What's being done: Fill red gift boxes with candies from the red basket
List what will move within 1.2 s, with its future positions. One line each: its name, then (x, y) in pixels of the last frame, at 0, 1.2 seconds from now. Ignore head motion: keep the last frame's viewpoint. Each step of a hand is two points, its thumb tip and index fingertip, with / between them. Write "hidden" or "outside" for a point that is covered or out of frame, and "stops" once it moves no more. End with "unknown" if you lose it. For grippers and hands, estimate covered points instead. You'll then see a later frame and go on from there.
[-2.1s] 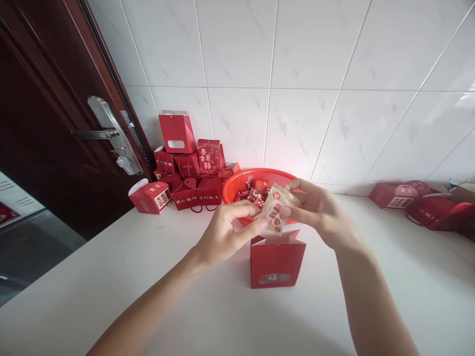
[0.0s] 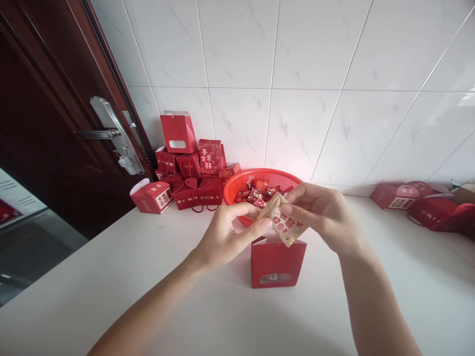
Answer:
beige snack packet with red print: (283, 220) (280, 230)
left hand: (272, 219)/(274, 225) (273, 247)/(282, 230)
right hand: (280, 208)/(286, 209) (280, 222)/(281, 227)

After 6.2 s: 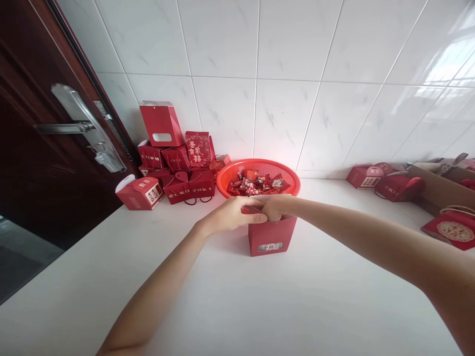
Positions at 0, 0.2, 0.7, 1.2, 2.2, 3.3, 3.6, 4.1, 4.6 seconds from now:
red gift box with clear window: (271, 235) (271, 235) (271, 228) (269, 228) (265, 226) stops
left hand: (268, 220)/(273, 206) (268, 220)/(273, 205) (268, 212)/(270, 209) (259, 200)/(261, 180) (255, 202)/(261, 200) (253, 213)/(255, 209) (251, 223)/(257, 212) (249, 211)/(242, 222) (258, 210)/(244, 219)
right hand: (270, 221)/(263, 220) (262, 217)/(256, 212) (285, 198)/(278, 187) (283, 197)/(286, 204) (275, 196)/(268, 199) (271, 206)/(275, 210) (271, 208)/(276, 210) (271, 208)/(279, 211) (270, 208)/(280, 211)

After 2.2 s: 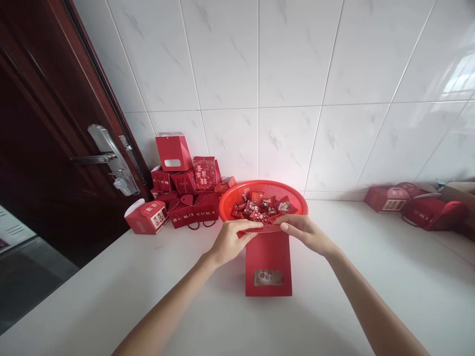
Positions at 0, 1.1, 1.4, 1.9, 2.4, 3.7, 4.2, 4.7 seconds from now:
red gift box with clear window: (268, 261) (266, 265) (266, 266) (265, 267) (265, 268) (294, 260) (355, 241) (374, 231)
left hand: (257, 231)/(265, 228) (255, 244)/(258, 239) (252, 258)/(260, 244) (251, 242)/(242, 255) (260, 241)/(245, 251) (260, 225)/(253, 241) (262, 229)/(257, 238) (262, 229)/(258, 238)
right hand: (278, 226)/(272, 227) (275, 236)/(281, 241) (275, 239)/(281, 241) (274, 239)/(285, 242) (274, 239)/(285, 242) (302, 231)/(299, 232) (368, 221)/(367, 222) (383, 219)/(391, 213)

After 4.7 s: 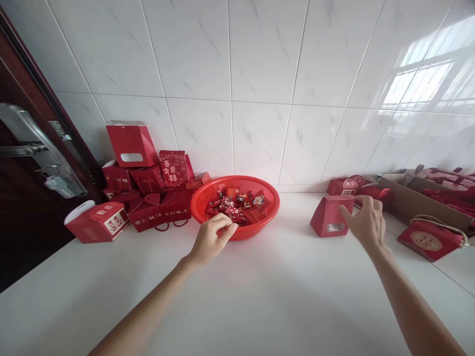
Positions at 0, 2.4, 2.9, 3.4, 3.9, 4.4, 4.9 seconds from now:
red gift box with clear window: (332, 217) hidden (351, 194) stops
red gift box with rounded flaps and white label: (99, 222) (100, 223) (103, 223) (95, 200) (259, 266) (256, 264) (255, 270)
left hand: (236, 224)/(232, 234) (99, 213)/(94, 206) (108, 220)/(103, 221) (84, 193)/(79, 196) (250, 289)/(259, 287) (248, 293)/(256, 286) (248, 275)/(254, 260)

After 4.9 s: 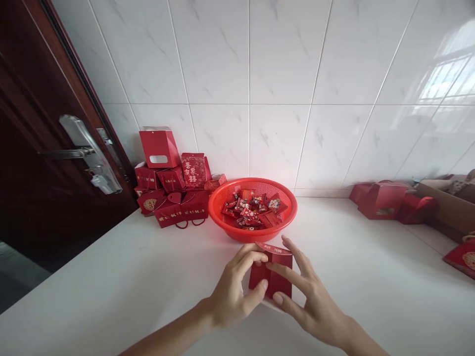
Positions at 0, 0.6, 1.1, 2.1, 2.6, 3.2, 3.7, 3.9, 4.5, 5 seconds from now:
left hand: (263, 280)/(270, 265) (270, 298)/(286, 282) (260, 271)/(266, 254) (256, 262)/(263, 247) (237, 224)/(240, 224) (246, 227)/(236, 244) (253, 217)/(256, 218) (241, 206)/(241, 210) (251, 209)/(245, 210) (258, 201)/(249, 205)
right hand: (276, 293)/(267, 262) (277, 300)/(274, 271) (289, 297)/(279, 256) (297, 254)/(286, 243) (282, 257)/(284, 274) (282, 256)/(282, 270) (282, 261)/(277, 258) (282, 263)/(277, 256) (281, 265)/(275, 259) (279, 264)/(274, 261)

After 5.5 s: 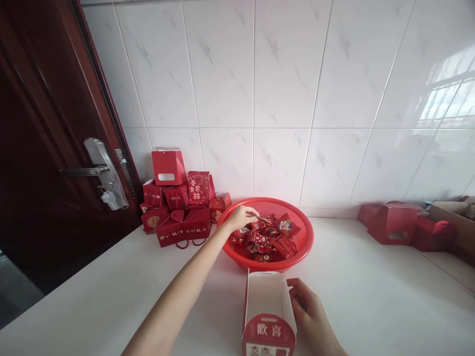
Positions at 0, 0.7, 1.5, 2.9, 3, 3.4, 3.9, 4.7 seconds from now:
small red and white wrapped candy: (264, 221) (261, 219) (268, 220) (281, 212) stops
left hand: (258, 220)/(259, 220) (258, 221)/(259, 218) (263, 223)/(267, 217) (256, 219)/(260, 219) (251, 216)/(254, 223) (252, 230)/(259, 234) (252, 246)/(251, 246) (257, 249)/(268, 241)
right hand: (284, 293)/(280, 291) (295, 250)/(291, 251) (267, 221)/(271, 222) (279, 215)/(280, 213) stops

